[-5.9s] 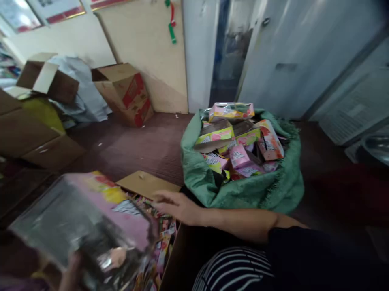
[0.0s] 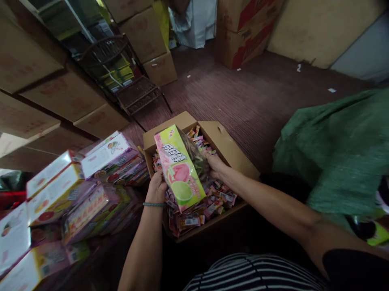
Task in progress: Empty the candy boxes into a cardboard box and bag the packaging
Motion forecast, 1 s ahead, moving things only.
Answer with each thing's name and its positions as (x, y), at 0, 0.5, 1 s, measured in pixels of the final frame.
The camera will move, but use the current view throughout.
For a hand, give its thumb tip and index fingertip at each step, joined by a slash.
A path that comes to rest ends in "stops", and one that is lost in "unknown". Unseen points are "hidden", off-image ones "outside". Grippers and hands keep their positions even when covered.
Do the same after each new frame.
green and pink guava candy box: (181, 167) (175, 157) (175, 162)

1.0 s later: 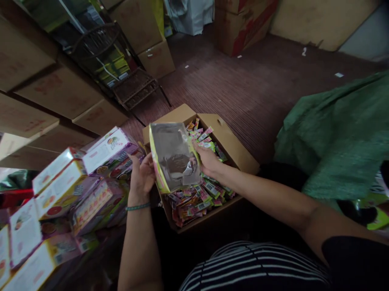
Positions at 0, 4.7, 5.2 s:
purple passion fruit candy box: (110, 152) (122, 158) (191, 199)
left hand: (146, 152)/(159, 151) (124, 156)/(112, 145) (189, 191)/(191, 182)

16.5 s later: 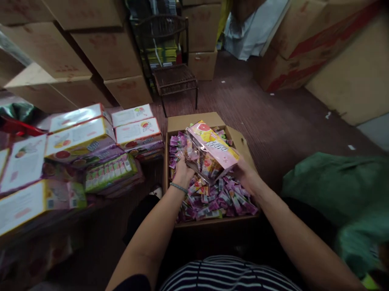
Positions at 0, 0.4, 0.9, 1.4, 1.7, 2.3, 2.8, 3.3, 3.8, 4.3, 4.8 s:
pink and yellow grapefruit candy box: (211, 150) (207, 146) (216, 147) (167, 131) (140, 131) (136, 125) (159, 119) outside outside outside hidden
left hand: (184, 154)/(190, 150) (192, 153)/(196, 155) (167, 140)/(179, 134) (141, 141)/(143, 138) (122, 145)/(122, 141) (122, 143)/(125, 140) (138, 141)/(148, 142) outside/(383, 199) outside outside (222, 176)/(218, 167)
right hand: (230, 157)/(226, 149) (217, 165)/(237, 134) (240, 176)/(254, 155) (212, 154)/(219, 131) (197, 172)/(195, 156) (186, 158)/(182, 148) (189, 185)/(187, 169) outside outside outside (312, 193)/(291, 170)

